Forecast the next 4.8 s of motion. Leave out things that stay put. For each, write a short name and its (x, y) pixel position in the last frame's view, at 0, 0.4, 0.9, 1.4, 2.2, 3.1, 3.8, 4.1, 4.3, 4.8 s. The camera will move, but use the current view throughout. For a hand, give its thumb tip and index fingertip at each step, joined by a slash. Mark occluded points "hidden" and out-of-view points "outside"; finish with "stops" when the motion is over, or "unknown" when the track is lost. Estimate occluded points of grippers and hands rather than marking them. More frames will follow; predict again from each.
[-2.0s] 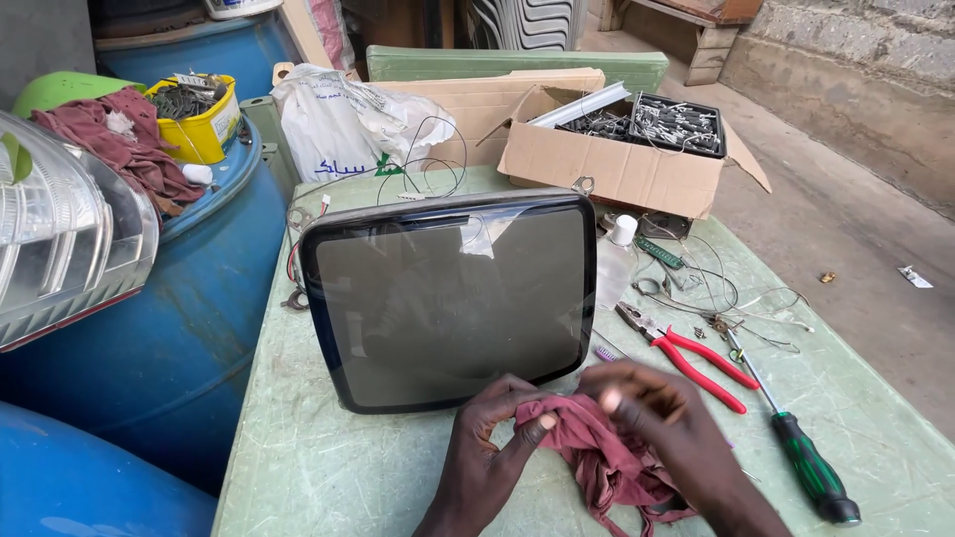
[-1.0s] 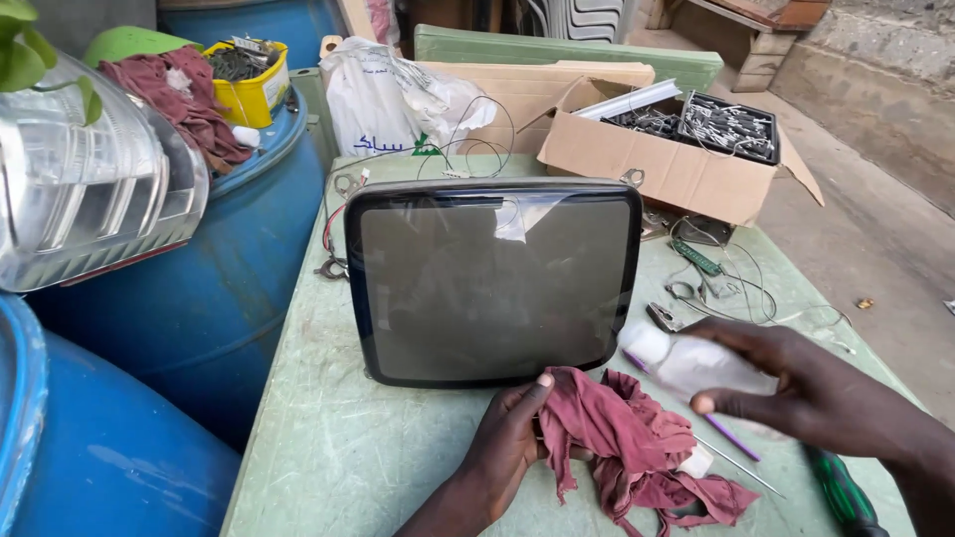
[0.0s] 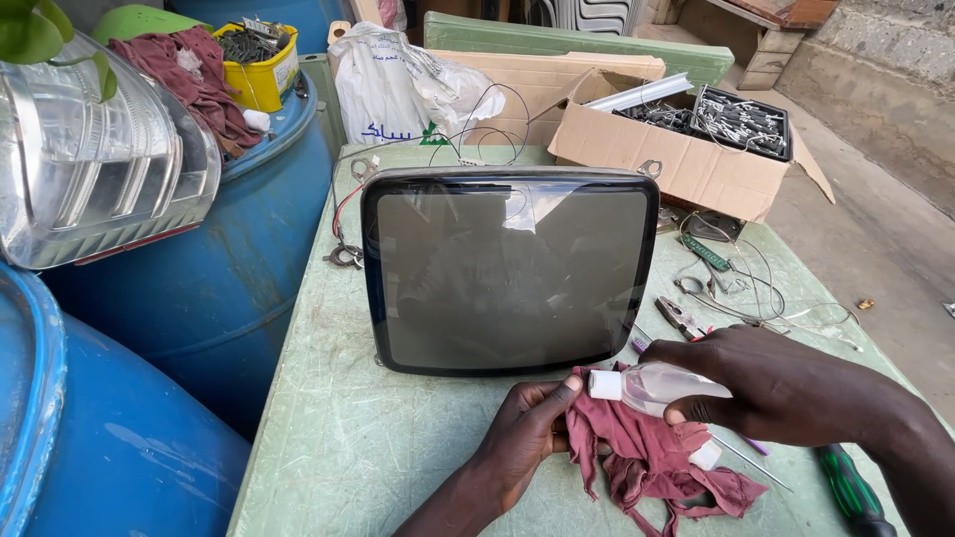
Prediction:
maroon rag: (645, 450) (645, 447) (646, 450) (644, 444) (627, 420) (616, 434) (653, 410) (635, 386) (633, 388) (618, 400)
clear bottle with white cap: (661, 389) (664, 382) (664, 388) (685, 387) (675, 239) (682, 234) stops
left hand: (578, 378)/(601, 412) (578, 377)/(605, 400) (579, 378)/(611, 392) (575, 376)/(587, 413) (556, 367)/(582, 374) (565, 369)/(600, 373) (487, 322)/(502, 299) (363, 277)/(336, 237) (381, 277)/(364, 244) (356, 270)/(393, 300)
right hand: (668, 411)/(639, 366) (676, 405)/(644, 355) (676, 412)/(646, 361) (696, 409)/(663, 365) (671, 235)/(691, 219) (626, 396)/(593, 357) (668, 322)/(656, 317) (657, 273)/(657, 265) (645, 261)/(640, 249) (644, 256)/(639, 238)

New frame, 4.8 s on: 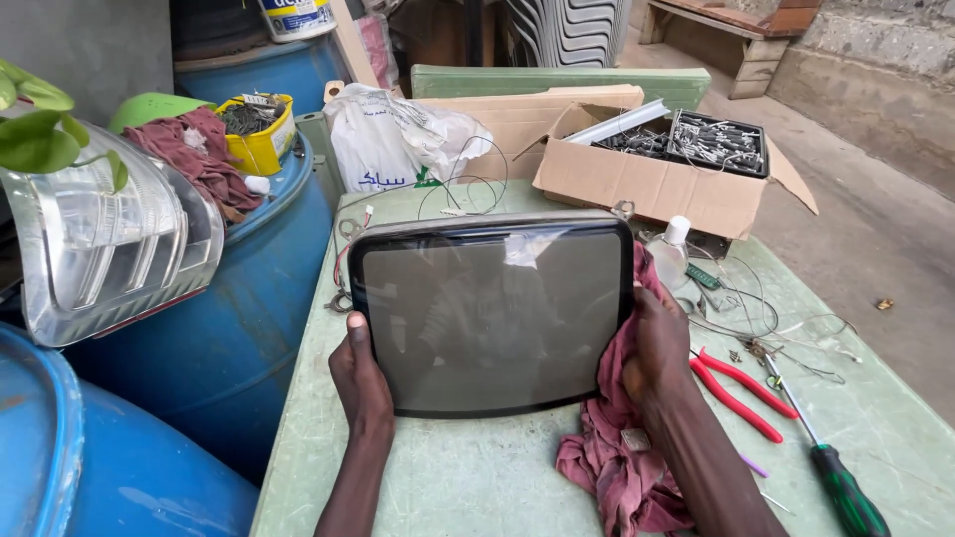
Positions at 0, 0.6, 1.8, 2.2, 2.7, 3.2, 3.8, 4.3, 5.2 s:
black CRT picture tube: (491, 316) (498, 372) (524, 382) (560, 392) (581, 388) (595, 379) (601, 373) (577, 377) (569, 389)
maroon rag: (615, 433) (641, 479) (637, 536) (657, 532) outside outside (663, 523) (680, 519) (654, 526)
left hand: (355, 319)/(393, 345) (334, 319)/(378, 334) (394, 363)/(373, 296) (618, 335)/(622, 312) (640, 341)/(635, 321) (643, 354)/(638, 324) (646, 351)/(637, 324) (650, 354)/(635, 327) (650, 360)/(639, 322)
right hand: (628, 288)/(622, 272) (674, 388)/(669, 352) (666, 461)/(652, 397) (698, 440)/(644, 409) (657, 439)/(658, 423) (654, 459)/(652, 453) (660, 429)/(658, 422) (687, 357)/(683, 353) (664, 429)/(659, 412)

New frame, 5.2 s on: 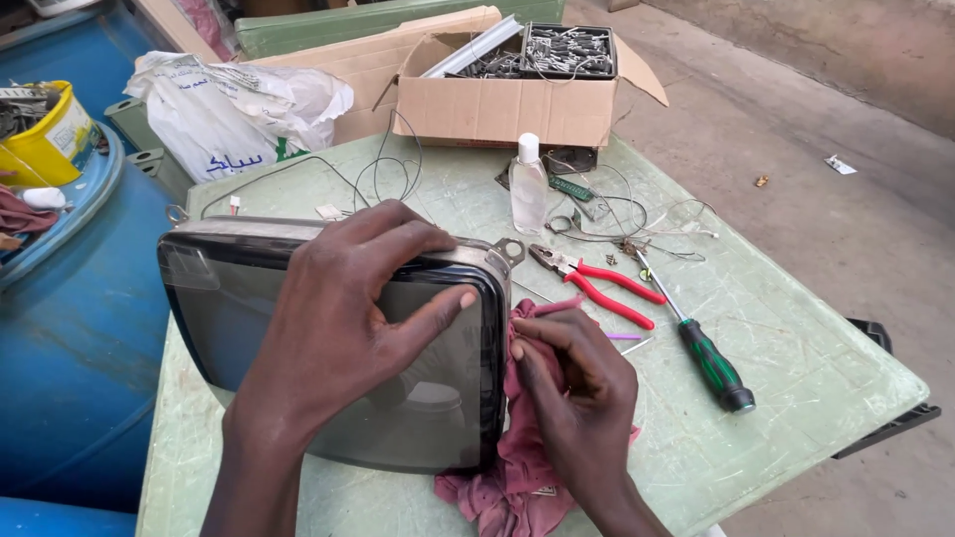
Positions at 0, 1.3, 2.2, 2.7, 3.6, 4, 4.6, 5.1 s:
maroon rag: (519, 447) (508, 467) (517, 442) (513, 439) (510, 448) (511, 417) (598, 407) (693, 371)
left hand: (468, 288)/(455, 251) (513, 318)/(479, 245) (479, 285)/(480, 233) (464, 288)/(477, 235) (459, 289)/(473, 206) (426, 302)/(396, 197) (554, 286)/(513, 241) (528, 274)/(512, 257)
right hand: (517, 351)/(511, 335) (512, 403)/(508, 405) (514, 320)/(508, 321) (508, 292)/(503, 295) (510, 300)/(503, 301) (450, 237)/(458, 262) (701, 240)/(702, 239) (813, 200)/(801, 185)

